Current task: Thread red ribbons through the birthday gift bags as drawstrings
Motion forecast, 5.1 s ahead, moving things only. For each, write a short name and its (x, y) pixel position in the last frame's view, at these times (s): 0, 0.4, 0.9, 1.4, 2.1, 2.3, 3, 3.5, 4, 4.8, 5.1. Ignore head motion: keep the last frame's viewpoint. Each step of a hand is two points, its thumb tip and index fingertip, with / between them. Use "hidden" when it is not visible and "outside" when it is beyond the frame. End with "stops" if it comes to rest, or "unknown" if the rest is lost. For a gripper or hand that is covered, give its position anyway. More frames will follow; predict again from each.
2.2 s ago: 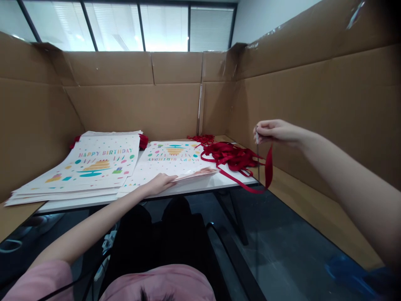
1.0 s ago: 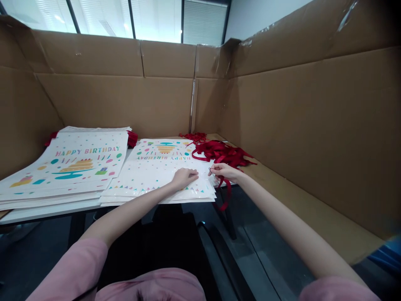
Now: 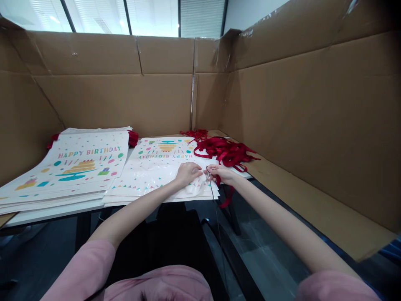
red ribbon: (229, 194) (231, 194) (231, 192) (232, 192) (231, 186) (232, 187) (233, 193) (232, 193) (232, 186) stops
thin metal threading rod: (215, 207) (215, 203) (217, 200) (218, 200) (222, 195) (222, 194) (211, 201) (214, 200) (218, 190) hidden hidden
right hand: (205, 171)/(208, 173) (205, 173)/(208, 175) (204, 172)/(208, 175) (204, 171)/(207, 175) (203, 156)/(207, 158) (202, 157)/(206, 158) (200, 169)/(207, 170) (200, 169)/(205, 172) (206, 161)/(211, 164) (201, 174)/(206, 170) (202, 174)/(205, 170)

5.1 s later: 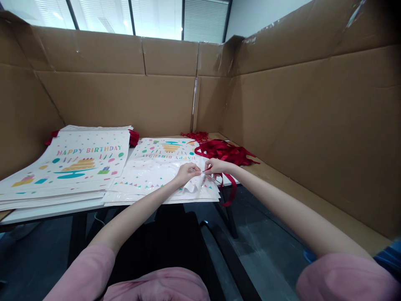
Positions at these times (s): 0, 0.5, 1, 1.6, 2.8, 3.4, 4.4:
red ribbon: (234, 188) (234, 188) (233, 187) (233, 188) (228, 196) (231, 196) (235, 194)
thin metal threading rod: hidden hidden hidden (309, 219) hidden (304, 212) (282, 195)
left hand: (201, 173)/(200, 173) (202, 175)/(201, 174) (201, 175)/(203, 174) (200, 179)/(202, 181) (201, 180)/(202, 181) (201, 179)/(202, 181) (206, 181)/(206, 171)
right hand: (203, 176)/(207, 172) (202, 178)/(206, 175) (203, 179)/(205, 175) (203, 178)/(210, 178) (213, 185)/(222, 188) (214, 182)/(223, 186) (211, 179)/(220, 182)

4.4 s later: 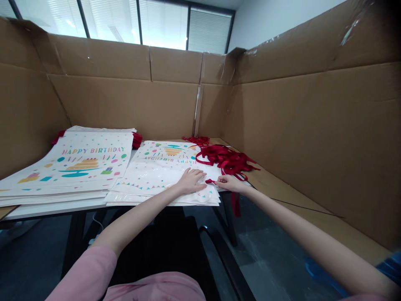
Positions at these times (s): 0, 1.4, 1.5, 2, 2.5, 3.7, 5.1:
thin metal threading rod: (282, 201) (279, 201) (284, 203) (289, 201) (281, 197) (296, 208) (285, 197)
right hand: (212, 183)/(221, 187) (209, 183)/(213, 183) (211, 183)/(218, 185) (218, 184)/(228, 188) (216, 182)/(229, 188) (214, 174)/(221, 184) (225, 185)/(229, 184)

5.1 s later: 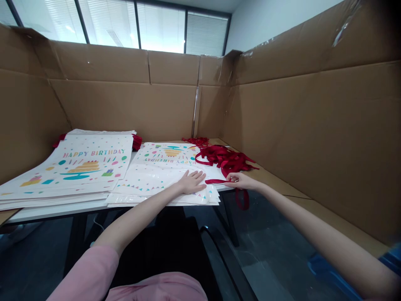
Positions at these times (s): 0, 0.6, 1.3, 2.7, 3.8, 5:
red ribbon: (242, 196) (241, 192) (241, 191) (244, 194) (241, 189) (230, 178)
thin metal threading rod: (283, 195) (297, 199) hidden hidden hidden (260, 194)
right hand: (225, 185)/(229, 184) (231, 178)/(235, 185) (257, 192)/(245, 186) (242, 176)/(250, 187) (243, 188)/(249, 189) (210, 185)/(214, 186)

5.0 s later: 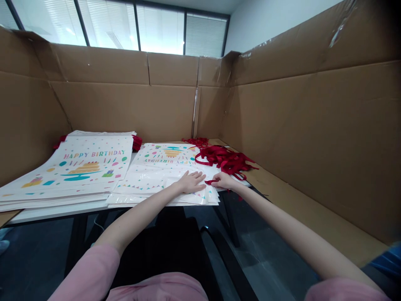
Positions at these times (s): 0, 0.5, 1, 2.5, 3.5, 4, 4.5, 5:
red ribbon: (229, 178) (233, 179) (237, 186) (241, 186) (230, 181) (217, 181) (226, 181) (224, 181)
right hand: (210, 185)/(213, 186) (210, 183)/(220, 186) (227, 183)/(234, 188) (249, 191)/(253, 193) (232, 188)/(233, 182) (213, 186)/(213, 181) (225, 187)/(229, 185) (221, 184)/(224, 183)

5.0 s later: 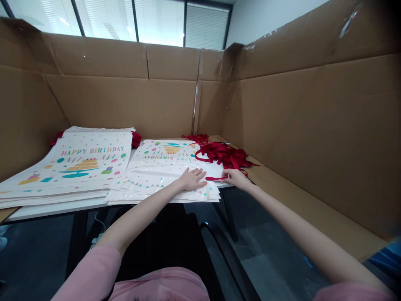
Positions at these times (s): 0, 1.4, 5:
red ribbon: (224, 177) (230, 180) (50, 151)
white birthday gift bag: (167, 170) (164, 170) (167, 203)
left hand: (208, 183)/(208, 173) (130, 172)/(128, 173) outside
right hand: (222, 181)/(224, 180) (186, 178)/(185, 171) (174, 153)/(171, 153)

